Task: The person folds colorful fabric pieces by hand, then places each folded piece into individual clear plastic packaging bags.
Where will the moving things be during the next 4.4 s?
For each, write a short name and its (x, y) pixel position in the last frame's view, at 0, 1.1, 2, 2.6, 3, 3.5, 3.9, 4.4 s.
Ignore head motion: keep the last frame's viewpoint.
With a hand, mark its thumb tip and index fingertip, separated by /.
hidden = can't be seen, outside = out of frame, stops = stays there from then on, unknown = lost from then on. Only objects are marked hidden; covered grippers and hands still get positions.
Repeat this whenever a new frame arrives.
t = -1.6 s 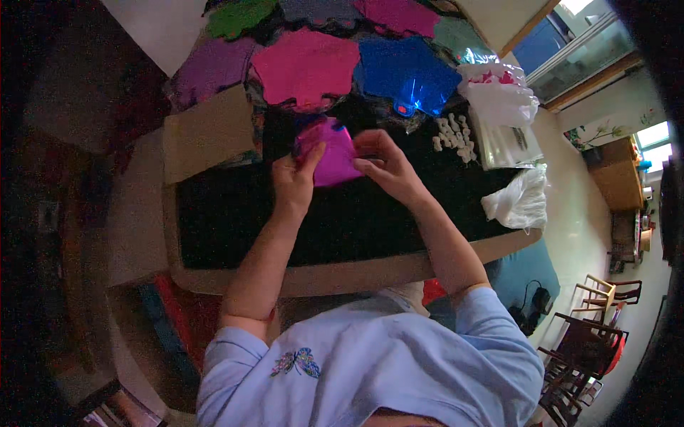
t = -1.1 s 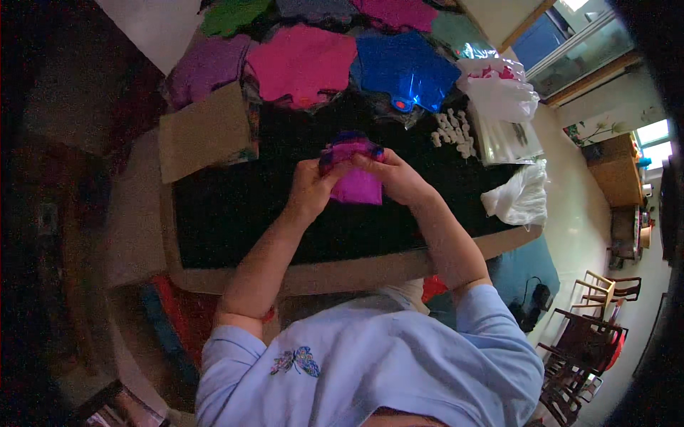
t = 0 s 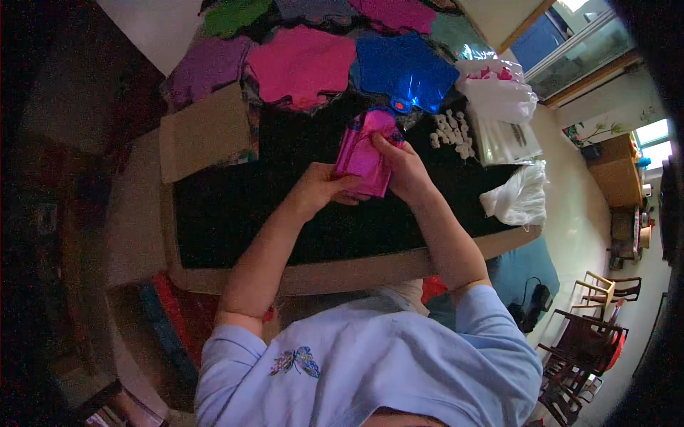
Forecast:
shiny magenta foil piece: (366, 156) (365, 146) (315, 143) (317, 143) (319, 144) (331, 150) (339, 152) (357, 173)
left hand: (358, 174)/(362, 174) (378, 184)/(376, 178) (301, 134)/(303, 130) (304, 137)/(306, 132) (303, 136)/(305, 131) (320, 142)/(321, 142) (328, 145)/(331, 149) (350, 163)/(353, 167)
right hand: (377, 133)/(368, 135) (384, 126)/(372, 124) (361, 164)/(355, 145) (353, 173)/(351, 163) (353, 167)/(358, 161) (356, 158)/(363, 145) (361, 150)/(354, 137) (361, 157)/(355, 165)

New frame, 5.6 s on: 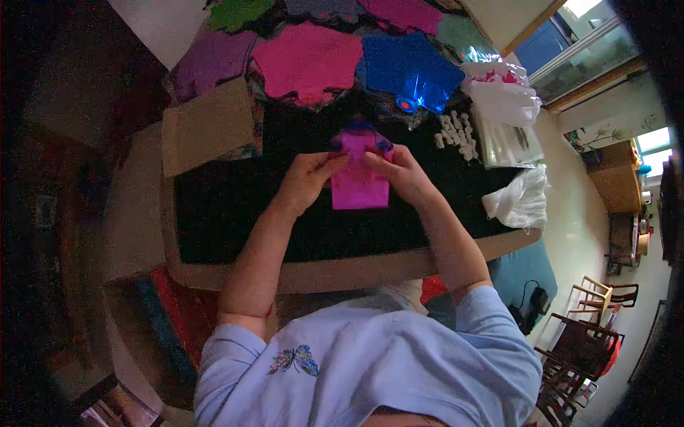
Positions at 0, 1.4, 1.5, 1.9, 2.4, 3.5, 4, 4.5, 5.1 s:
shiny magenta foil piece: (359, 173) (355, 184) (356, 182) (357, 176) (354, 170) (359, 165) (347, 150) (364, 145) (368, 134)
left hand: (345, 159)/(349, 164) (355, 171)/(359, 170) (356, 169)/(360, 168) (355, 164)/(359, 162) (353, 162)/(356, 159) (329, 146)/(335, 148) (322, 141)/(326, 140) (351, 164)/(352, 165) (375, 164)/(373, 156)
right hand: (368, 154)/(363, 159) (377, 178)/(369, 176) (375, 174)/(367, 168) (382, 159)/(378, 157) (367, 148)/(364, 149) (371, 147)/(369, 145) (364, 150)/(357, 140) (371, 143)/(368, 138) (377, 134)/(372, 130)

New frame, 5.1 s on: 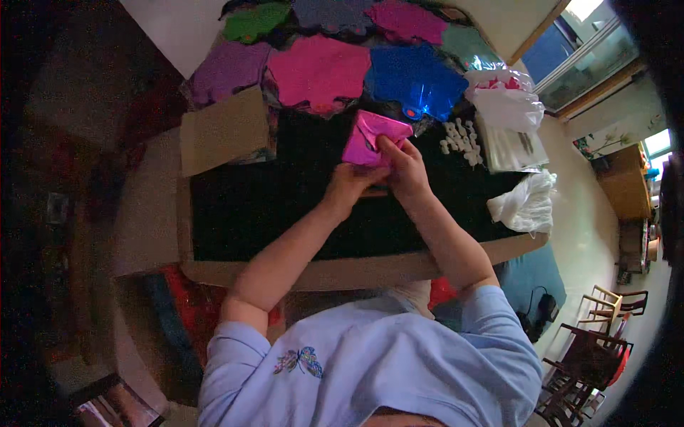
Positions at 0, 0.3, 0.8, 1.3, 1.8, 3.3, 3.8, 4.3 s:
shiny magenta foil piece: (374, 140) (378, 140) (389, 135) (383, 138) (350, 168) (352, 179) (348, 176) (348, 172)
cardboard backing card with blue barcode flap: (224, 130) (224, 130) (224, 130) (221, 130) (339, 196) (361, 179) (354, 174) (350, 171)
left hand: (381, 168)/(379, 161) (391, 168)/(388, 158) (271, 148)/(264, 134) (236, 149)/(235, 137) (308, 197)/(308, 186) (336, 173)/(333, 170) (331, 169)/(332, 165) (331, 168)/(330, 161)
right hand: (383, 140)/(378, 136) (388, 139)/(384, 138) (398, 137)/(397, 128) (391, 138)/(389, 133) (364, 180)/(357, 169) (400, 147)/(401, 148) (384, 177)/(381, 172) (362, 173)/(361, 159)

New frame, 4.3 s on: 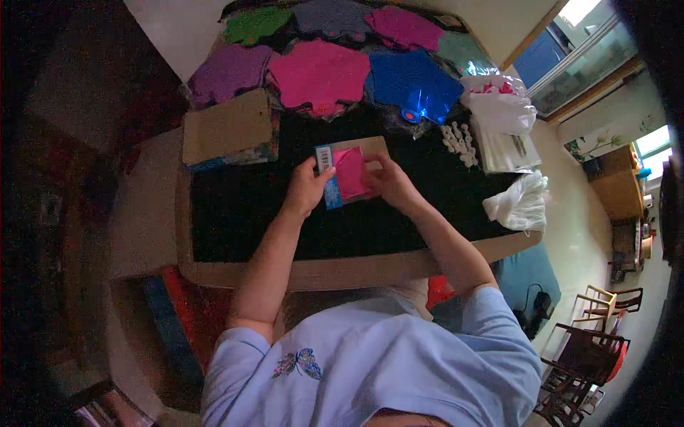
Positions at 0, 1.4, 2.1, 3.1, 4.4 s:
shiny magenta foil piece: (349, 174) (323, 160) (328, 185) (331, 196) (356, 193)
cardboard backing card with blue barcode flap: (353, 172) (335, 156) (338, 180) (341, 192) (368, 193)
clear plastic packaging bag: (507, 147) (428, 172) (417, 177) (412, 180) (400, 189)
left hand: (333, 170)/(331, 163) (303, 160)/(301, 152) (308, 185)/(308, 175) (315, 194)/(310, 186) (341, 183)/(331, 174)
right hand: (364, 174)/(362, 161) (410, 181)/(415, 178) (385, 184)/(391, 180) (382, 181)/(387, 179) (371, 183)/(368, 176)

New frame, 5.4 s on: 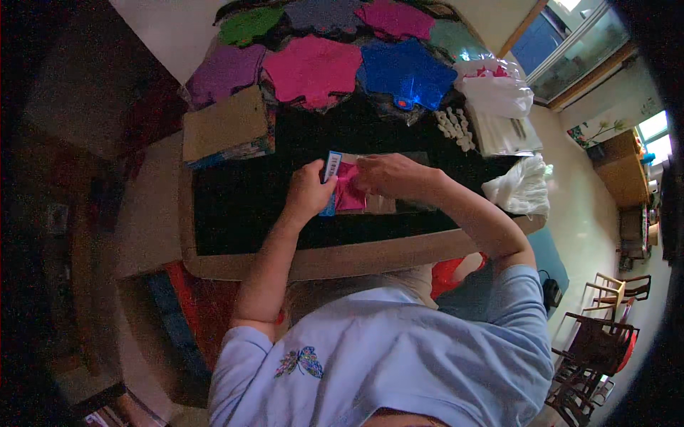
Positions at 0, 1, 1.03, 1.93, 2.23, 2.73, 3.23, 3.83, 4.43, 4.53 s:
shiny magenta foil piece: (349, 188) (356, 199) (357, 199) (364, 194) (355, 178) (351, 131) (352, 131) (380, 181) (379, 175) (380, 175)
cardboard backing card with blue barcode flap: (360, 185) (369, 198) (370, 198) (375, 194) (364, 178) (359, 122) (360, 123) (390, 182) (388, 176) (390, 176)
clear plastic packaging bag: (393, 184) (400, 203) (402, 203) (398, 199) (386, 180) (378, 103) (379, 109) (405, 186) stops
left hand: (333, 175)/(324, 172) (343, 184)/(335, 183) (343, 184)/(335, 183) (351, 184)/(346, 177) (338, 171)/(336, 166) (334, 140)/(326, 133) (330, 135)/(326, 128) (364, 167)/(358, 164) (355, 148)/(351, 146) (357, 148)/(354, 149)
right hand: (369, 186)/(363, 181) (383, 209)/(376, 209) (385, 209)/(378, 209) (369, 187)/(363, 172) (370, 163)/(367, 142) (364, 142)/(363, 140) (361, 182)/(357, 180) (378, 159)/(379, 149) stops

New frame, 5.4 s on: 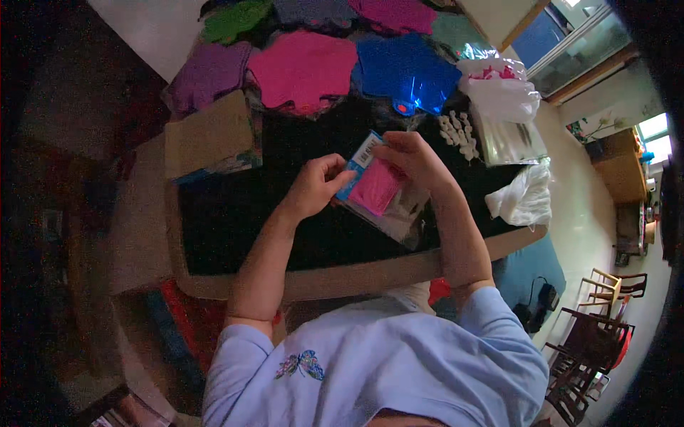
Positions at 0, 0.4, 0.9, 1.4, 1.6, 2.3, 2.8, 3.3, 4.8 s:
left hand: (353, 176)/(349, 179) (355, 180)/(352, 180) (359, 192)/(355, 200) (346, 181)/(341, 183) (348, 182)/(339, 182) (359, 196)/(357, 192) (366, 193)/(360, 198) (357, 199)/(355, 192) (339, 210)/(330, 211)
right hand: (376, 154)/(377, 150) (369, 157)/(372, 157) (383, 146)/(384, 145) (375, 156)/(376, 140) (375, 153)/(376, 142) (376, 156)/(376, 143) (378, 159)/(378, 150) (376, 160)/(378, 151) (394, 147)/(391, 142)

